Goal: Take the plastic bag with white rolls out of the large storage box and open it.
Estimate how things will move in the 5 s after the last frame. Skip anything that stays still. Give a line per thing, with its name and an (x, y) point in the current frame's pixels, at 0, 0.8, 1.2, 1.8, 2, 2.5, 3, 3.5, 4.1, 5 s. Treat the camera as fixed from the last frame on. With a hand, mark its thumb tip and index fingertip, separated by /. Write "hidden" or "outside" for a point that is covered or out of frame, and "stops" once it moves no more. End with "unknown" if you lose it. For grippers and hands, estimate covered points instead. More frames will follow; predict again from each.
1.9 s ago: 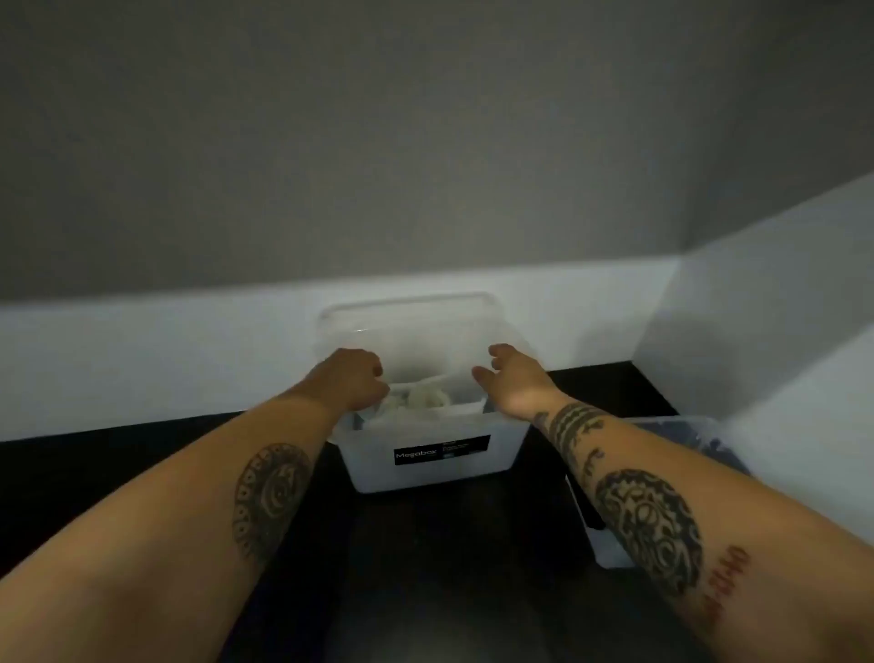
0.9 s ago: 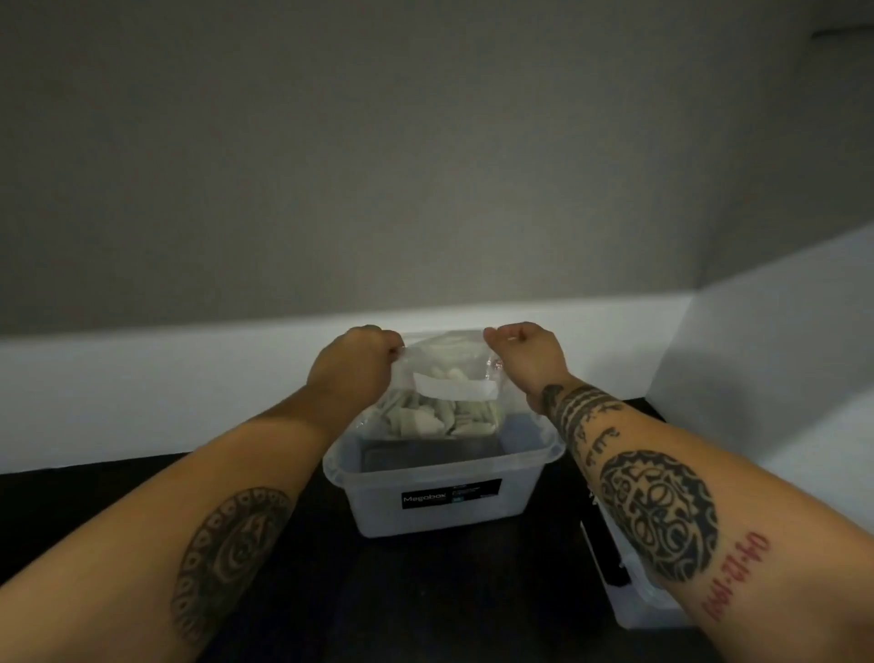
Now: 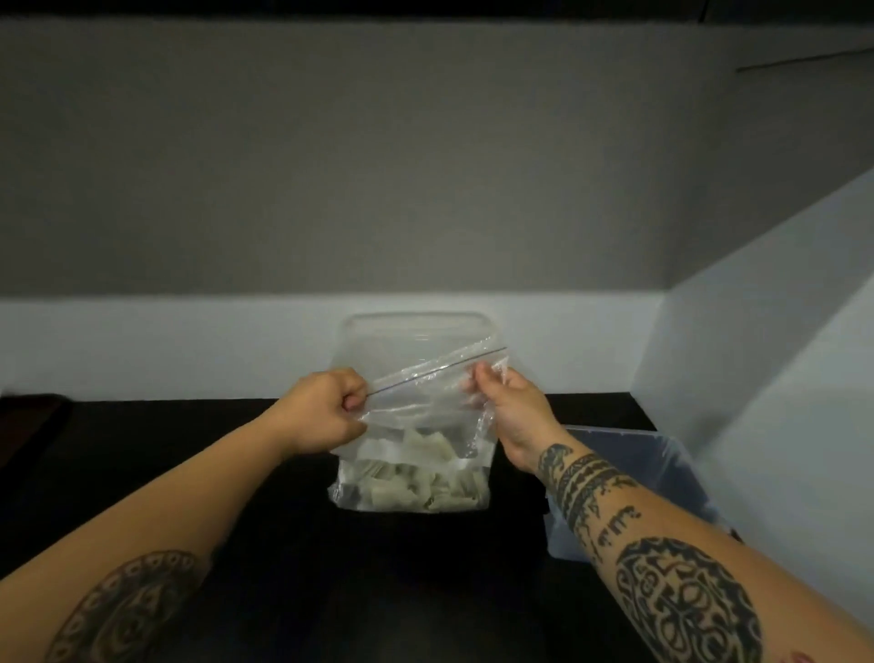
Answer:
clear zip bag of white rolls: (418, 444) (409, 531) (407, 531) (408, 539) (409, 543) (403, 541) (402, 547) (411, 540) (398, 545) (388, 538)
left hand: (358, 427)/(343, 411) (442, 433)/(446, 443) (455, 427)/(451, 441) (455, 426)/(455, 439) (449, 437)/(457, 451) (449, 424)/(450, 439) (437, 459)/(436, 464) (421, 446)/(430, 453) (437, 460)/(417, 476) (387, 454)/(370, 454)
right hand: (477, 366)/(466, 378) (456, 432)/(466, 434) (461, 410)/(459, 426) (458, 438)/(449, 443) (463, 446)/(452, 453) (433, 440)/(441, 450) (440, 462)/(447, 456) (463, 465)/(463, 477) (432, 468)/(435, 467) (461, 503)/(445, 522)

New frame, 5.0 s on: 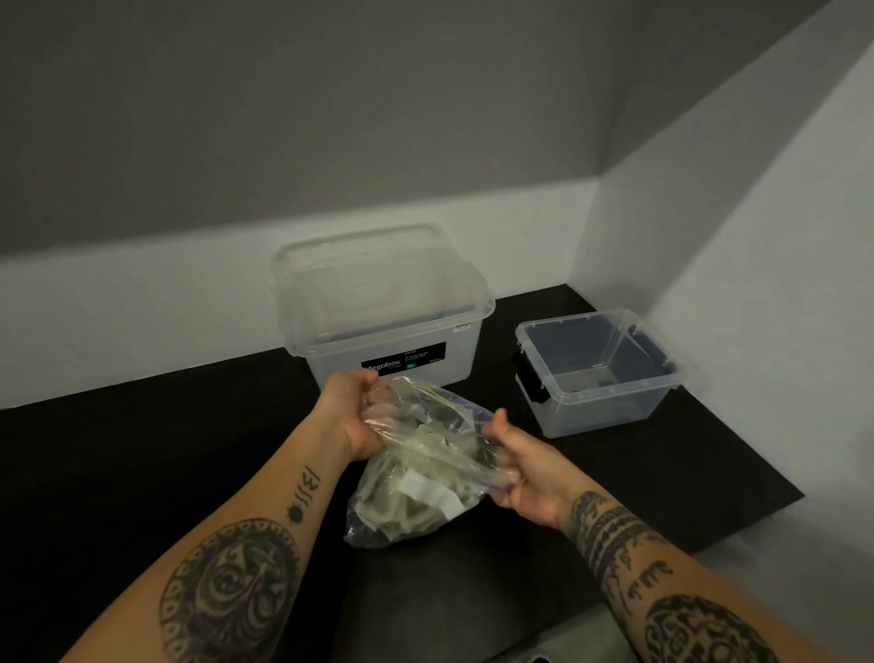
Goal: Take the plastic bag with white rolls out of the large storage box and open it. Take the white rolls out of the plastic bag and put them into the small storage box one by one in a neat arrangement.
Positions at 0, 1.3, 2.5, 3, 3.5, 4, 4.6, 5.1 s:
clear zip bag of white rolls: (421, 465) (454, 456) (444, 425) (440, 449) (435, 466) (443, 470) (454, 471) (454, 471)
bunch of white rolls: hidden hidden hidden hidden hidden hidden (435, 434) (409, 426)
left hand: (391, 385)/(375, 389) (432, 385)/(439, 400) (377, 433)/(394, 425) (373, 433)/(386, 449) (414, 414)/(414, 416) (401, 445)/(396, 416) (400, 423)/(400, 412) (410, 410)/(429, 406)
right hand: (488, 410)/(469, 433) (524, 417)/(493, 430) (468, 389)/(455, 400) (449, 386)/(456, 407) (459, 500)/(460, 491) (474, 454)/(461, 437) (438, 428)/(441, 432) (442, 403)/(437, 403)

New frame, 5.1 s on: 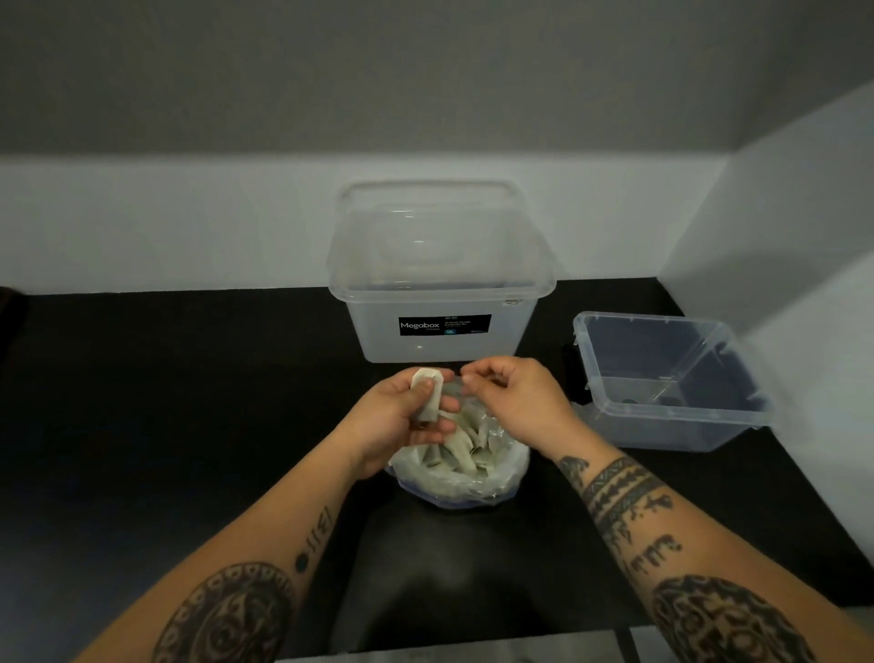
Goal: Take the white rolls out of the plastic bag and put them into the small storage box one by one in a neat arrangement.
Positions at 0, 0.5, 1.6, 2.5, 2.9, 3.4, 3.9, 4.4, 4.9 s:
bunch of white rolls: (426, 394) (417, 407) (406, 397) (446, 403) (425, 397) (376, 408) (402, 387) (446, 384) (379, 391)
left hand: (430, 378)/(452, 378) (420, 391)/(438, 384) (412, 384)/(420, 370) (480, 432)/(476, 390) (442, 395)/(449, 377) (403, 405)/(401, 393) (428, 383)/(427, 368) (467, 372)/(480, 370) (409, 388)/(408, 374)
right hand: (464, 379)/(459, 377) (459, 458)/(466, 459) (467, 444)/(477, 445) (466, 399)/(475, 407) (470, 366)/(467, 389) (427, 444)/(433, 448) (481, 399)/(480, 403) (455, 396)/(461, 378) (435, 434)/(443, 442)

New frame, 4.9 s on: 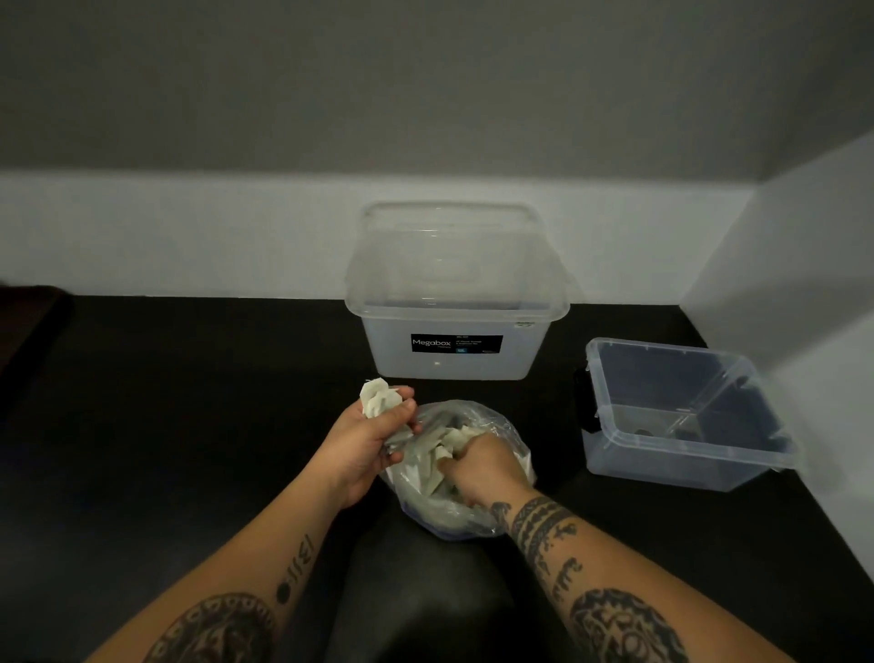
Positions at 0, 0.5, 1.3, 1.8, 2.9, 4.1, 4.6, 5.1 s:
bunch of white rolls: (385, 406) (399, 402) (437, 394) (437, 388) (390, 399) (430, 384) (519, 366) (574, 367)
white roll: hidden hidden hidden hidden hidden (458, 399) (553, 362) (606, 363)
left hand: (415, 404)/(415, 391) (426, 401)/(424, 385) (460, 392)/(456, 385) (456, 381)/(458, 368) (421, 400)/(423, 371) (455, 353)/(466, 378) (549, 363)/(550, 352) (610, 364)/(597, 350)
right hand: (439, 452)/(448, 461) (479, 439)/(476, 434) (491, 400)/(489, 405) (474, 377)/(473, 379) (459, 428)/(457, 425) (475, 407)/(464, 402) (600, 391)/(620, 360) (606, 412)/(603, 428)

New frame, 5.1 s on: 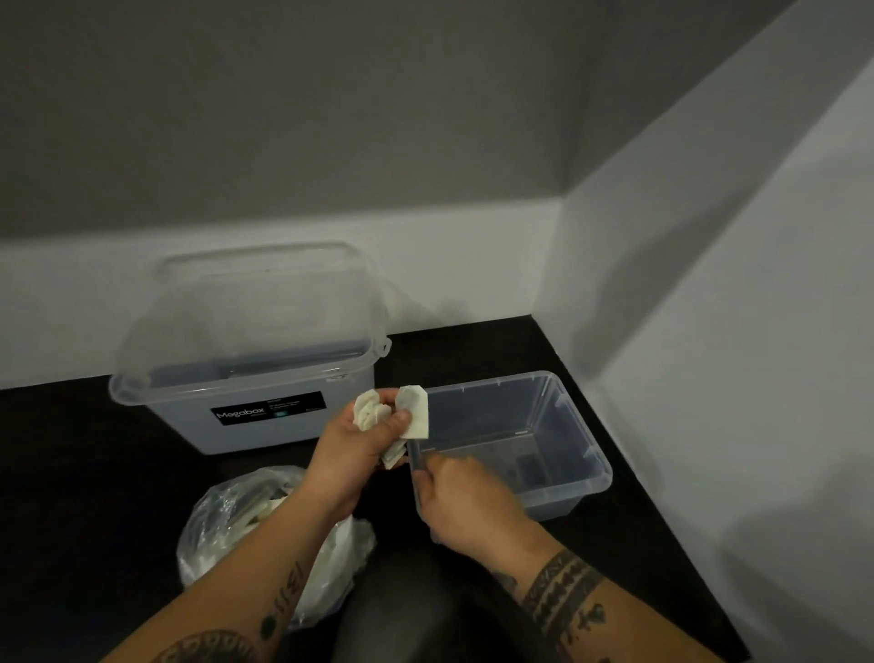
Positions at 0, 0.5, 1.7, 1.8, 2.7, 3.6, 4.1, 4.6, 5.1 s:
bunch of white rolls: (378, 422) (404, 418) (387, 435) (386, 435) (384, 438) (390, 436) (384, 436) (398, 403) (395, 396)
white roll: (412, 411) (453, 417) (434, 446) (436, 447) (432, 443) (440, 433) (437, 425) (439, 434) (439, 434)
white roll: hidden hidden hidden hidden hidden hidden hidden (426, 400) (464, 404)
left hand: (412, 414)/(406, 397) (432, 411)/(434, 398) (409, 426)/(408, 407) (409, 426)/(407, 407) (407, 427)/(403, 408) (410, 428)/(410, 409) (404, 430)/(403, 410) (424, 408)/(420, 385) (425, 386)/(414, 378)
right hand: (417, 467)/(423, 481) (452, 394)/(449, 395) (438, 442)/(445, 442) (437, 443)/(453, 444) (447, 436)/(452, 440) (439, 442)/(435, 441) (436, 431)/(430, 438) (456, 395)/(446, 402) (467, 400)/(467, 394)

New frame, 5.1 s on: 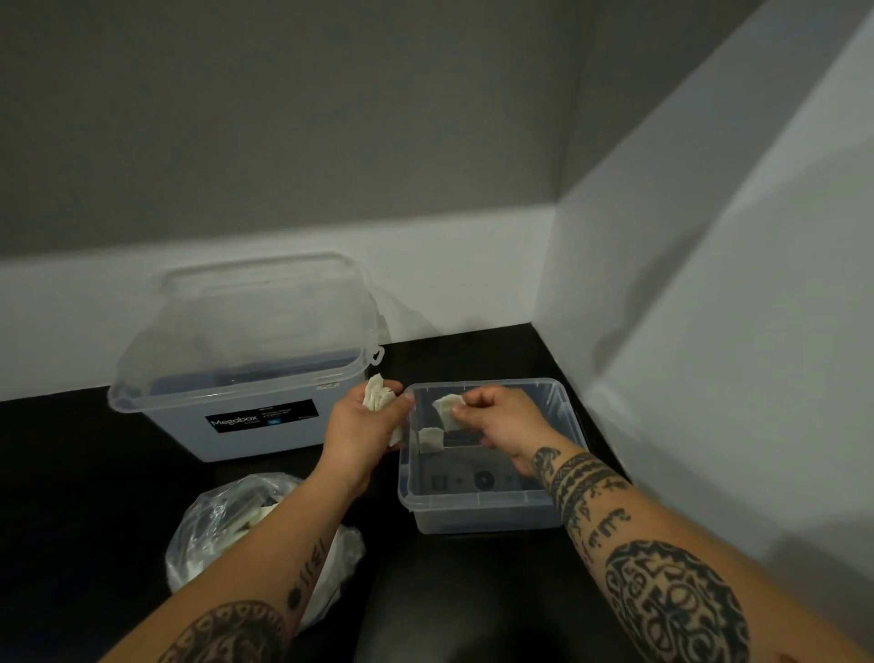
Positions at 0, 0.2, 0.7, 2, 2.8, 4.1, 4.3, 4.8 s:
bunch of white rolls: (381, 403) (376, 410) (376, 430) (378, 416) (360, 414) (372, 409) (377, 397) (362, 411)
white roll: (449, 411) (447, 445) (427, 447) (429, 459) stops
white roll: hidden hidden hidden (393, 430) (437, 433) (431, 467) stops
white roll: hidden hidden hidden hidden hidden hidden (406, 401) (444, 422)
left hand: (411, 393)/(401, 385) (409, 411)/(395, 403) (410, 430)/(402, 428) (398, 421)/(401, 401) (383, 400)/(380, 400) (380, 414)/(383, 389) (402, 406)/(395, 387) (393, 411)/(388, 414)
right hand: (454, 408)/(453, 402) (451, 441)/(451, 436) (421, 450)/(441, 451) (446, 421)/(448, 428) (442, 425)/(442, 420) (447, 415)/(459, 433) (440, 377)/(437, 383) (450, 421)/(451, 415)

